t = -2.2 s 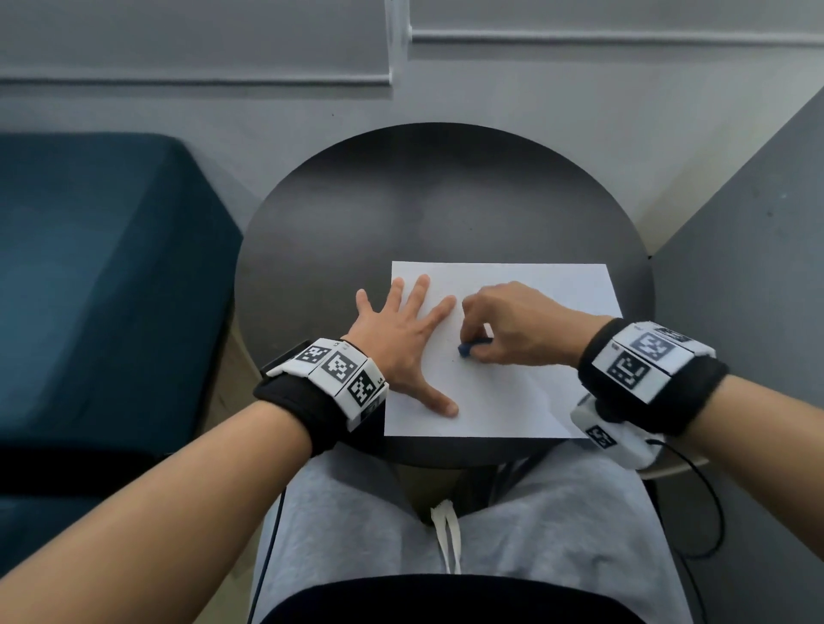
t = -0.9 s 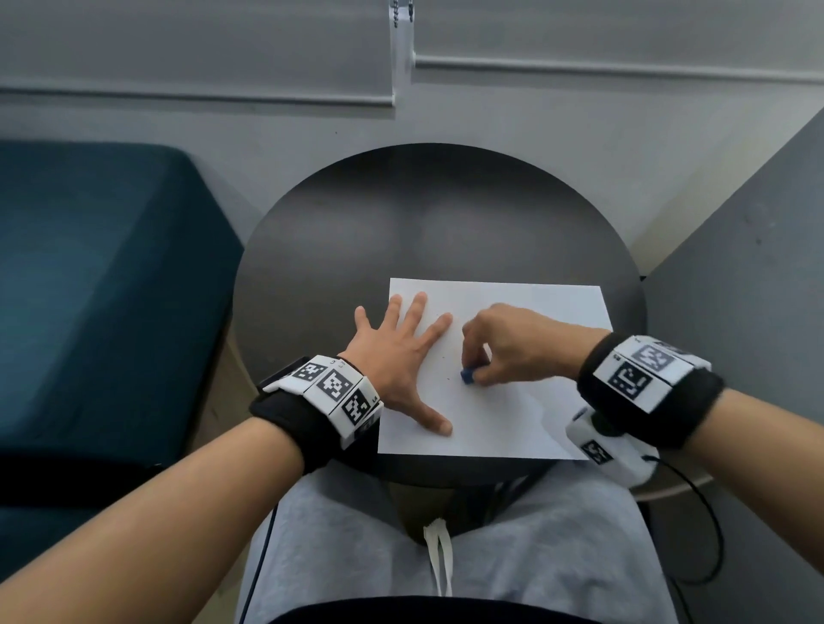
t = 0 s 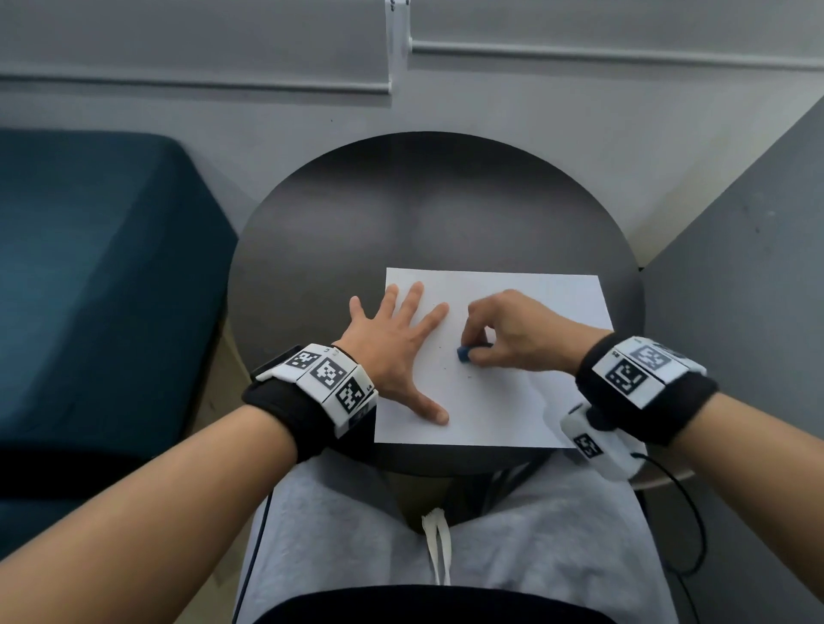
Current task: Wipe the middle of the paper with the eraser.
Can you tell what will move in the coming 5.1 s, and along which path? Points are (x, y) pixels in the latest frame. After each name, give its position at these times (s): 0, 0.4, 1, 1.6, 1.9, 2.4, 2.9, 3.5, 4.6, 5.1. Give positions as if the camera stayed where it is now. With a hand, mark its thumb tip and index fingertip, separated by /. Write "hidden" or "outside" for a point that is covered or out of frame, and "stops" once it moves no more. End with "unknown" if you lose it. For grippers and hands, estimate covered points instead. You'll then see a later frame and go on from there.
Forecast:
small blue eraser: (465, 354) (477, 382) (455, 344) (459, 353) (474, 339) (469, 362) (478, 351) (477, 358) (470, 341) (463, 331)
left hand: (445, 422)/(445, 301) (445, 421)/(445, 301) (445, 421)/(443, 299) (444, 422)/(443, 301) (444, 422)/(446, 300) (443, 422)/(462, 301) (444, 422)/(464, 301) (443, 422)/(463, 302) (444, 422)/(463, 300) (444, 423)/(445, 297)
right hand: (464, 355)/(466, 354) (476, 384)/(479, 385) (455, 344)/(457, 341) (461, 356)/(465, 355) (473, 341)/(479, 342) (470, 363)/(471, 362) (479, 354)/(484, 352) (478, 359)/(481, 357) (473, 342)/(475, 342) (467, 332)/(467, 332)

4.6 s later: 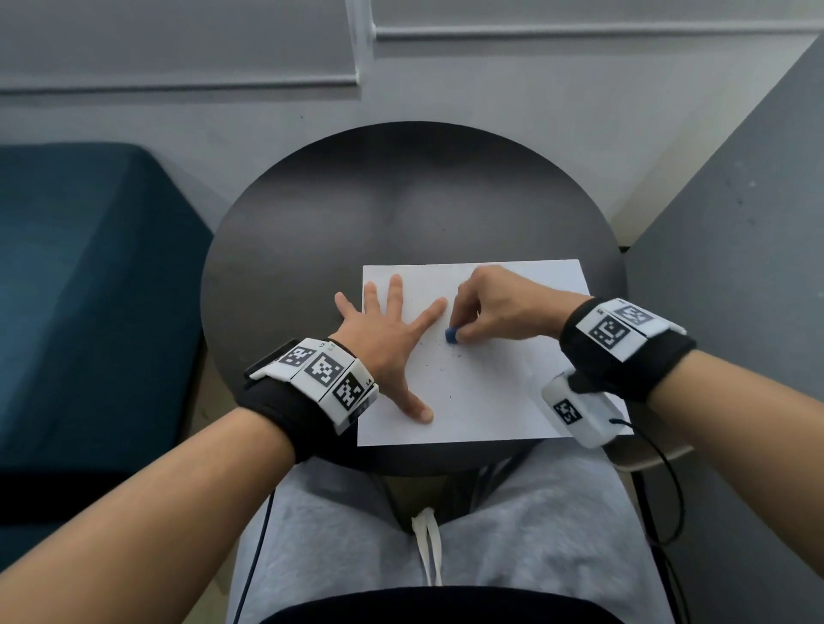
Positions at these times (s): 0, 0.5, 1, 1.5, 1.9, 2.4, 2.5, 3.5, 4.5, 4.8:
small blue eraser: (451, 336) (443, 326) (421, 365) (437, 321) (525, 374) (527, 378) (527, 377) (528, 377) (501, 332) (452, 296)
left hand: (429, 420)/(442, 294) (429, 421)/(424, 292) (430, 420)/(424, 293) (428, 422)/(425, 295) (425, 418)/(422, 293) (507, 495)/(512, 399) (492, 456)/(483, 370) (500, 399)/(481, 330) (443, 377)/(423, 274) (441, 379)/(425, 275)
right hand: (454, 337)/(456, 336) (447, 327)/(447, 327) (421, 367)/(428, 368) (436, 322)/(447, 325) (521, 381)/(529, 379) (519, 386)/(525, 382) (519, 384)/(526, 383) (520, 384)/(527, 382) (498, 336)/(500, 336) (451, 297)/(455, 289)

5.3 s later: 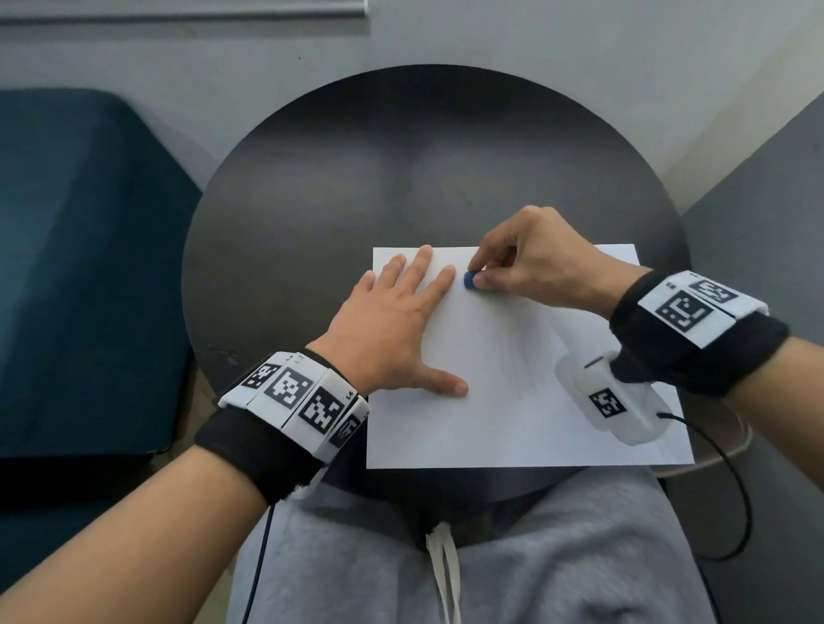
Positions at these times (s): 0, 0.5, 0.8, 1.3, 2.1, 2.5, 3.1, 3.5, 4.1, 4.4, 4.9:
small blue eraser: (470, 279) (459, 314) (474, 310) (462, 282) (492, 336) (497, 330) (500, 398) (500, 398) (499, 315) (505, 348) (508, 403)
left hand: (467, 388)/(452, 260) (466, 391)/(447, 260) (466, 389)/(454, 263) (466, 389)/(455, 260) (466, 390)/(464, 269) (464, 410)/(465, 273) stops
right hand: (473, 279)/(470, 274) (463, 313)/(456, 309) (480, 306)/(471, 302) (467, 283)/(462, 279) (501, 331)/(491, 331) (504, 327)/(497, 328) (510, 397)/(501, 400) (512, 396)/(499, 400) (506, 315)/(503, 314) (513, 347)/(506, 347) (515, 401)/(503, 403)

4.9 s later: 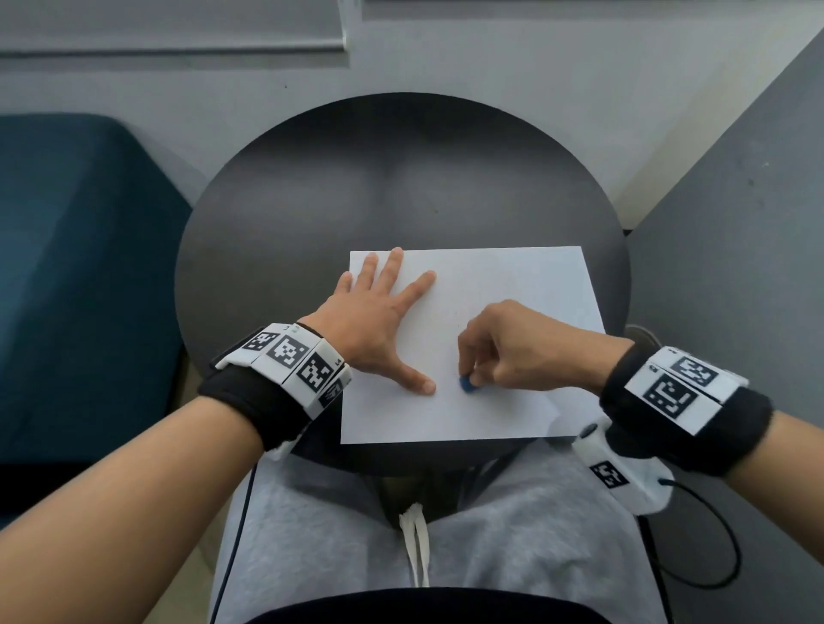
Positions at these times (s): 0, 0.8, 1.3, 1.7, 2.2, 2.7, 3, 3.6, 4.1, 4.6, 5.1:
small blue eraser: (467, 382) (467, 350) (472, 366) (471, 310) (463, 278) (463, 303) (459, 300) (462, 301) (464, 292) (470, 335) (469, 343)
left hand: (430, 392)/(430, 269) (431, 392)/(431, 268) (430, 392)/(431, 268) (431, 391)/(430, 269) (431, 391)/(430, 269) (431, 393)/(439, 268) (432, 391)/(444, 266) stops
right hand: (474, 380)/(463, 382) (471, 348)/(466, 347) (479, 363)/(472, 364) (475, 310)/(472, 307) (467, 277)/(465, 274) (466, 298)/(463, 299) (463, 297)/(459, 296) (465, 301)/(461, 299) (467, 289)/(467, 289) (473, 332)/(473, 331) (473, 338)/(471, 338)

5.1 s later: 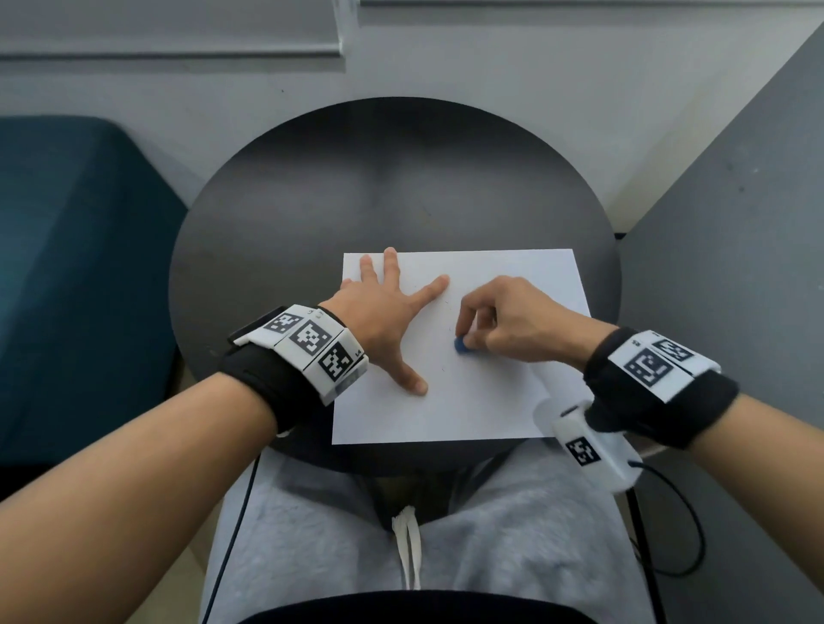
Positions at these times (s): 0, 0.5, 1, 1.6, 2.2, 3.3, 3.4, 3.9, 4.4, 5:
small blue eraser: (461, 345) (454, 299) (452, 301) (452, 343) (463, 323) (470, 312) (473, 338) (470, 307) (478, 358) (479, 351)
right hand: (465, 341)/(463, 340) (455, 299)/(454, 296) (454, 299)/(453, 297) (458, 339)/(451, 337) (468, 321)/(464, 320) (475, 311)/(470, 311) (478, 335)/(472, 336) (475, 306)/(470, 305) (485, 354)/(477, 356) (487, 347)/(480, 349)

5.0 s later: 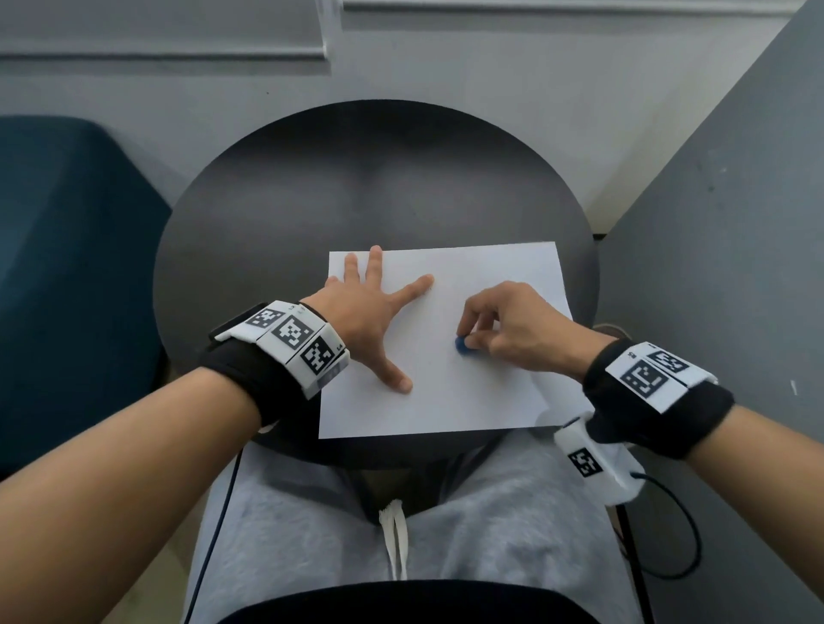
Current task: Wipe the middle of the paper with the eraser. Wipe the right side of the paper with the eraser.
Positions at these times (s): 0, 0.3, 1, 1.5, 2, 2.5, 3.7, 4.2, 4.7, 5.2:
small blue eraser: (462, 345) (456, 328) (452, 306) (435, 300) (423, 291) (493, 346) (511, 348) (502, 347) stops
left hand: (406, 392)/(428, 271) (406, 392)/(428, 271) (406, 392)/(427, 270) (407, 392)/(424, 268) (406, 389)/(397, 262) (407, 388)/(394, 263) (449, 382)/(424, 308) (437, 337)/(411, 273) (450, 355)/(436, 290) (411, 380)/(383, 308)
right hand: (470, 341)/(462, 343) (461, 325)/(455, 323) (455, 303)/(453, 302) (437, 298)/(436, 294) (426, 289)/(425, 287) (494, 349)/(496, 346) (509, 354)/(508, 353) (497, 352)/(503, 352) stops

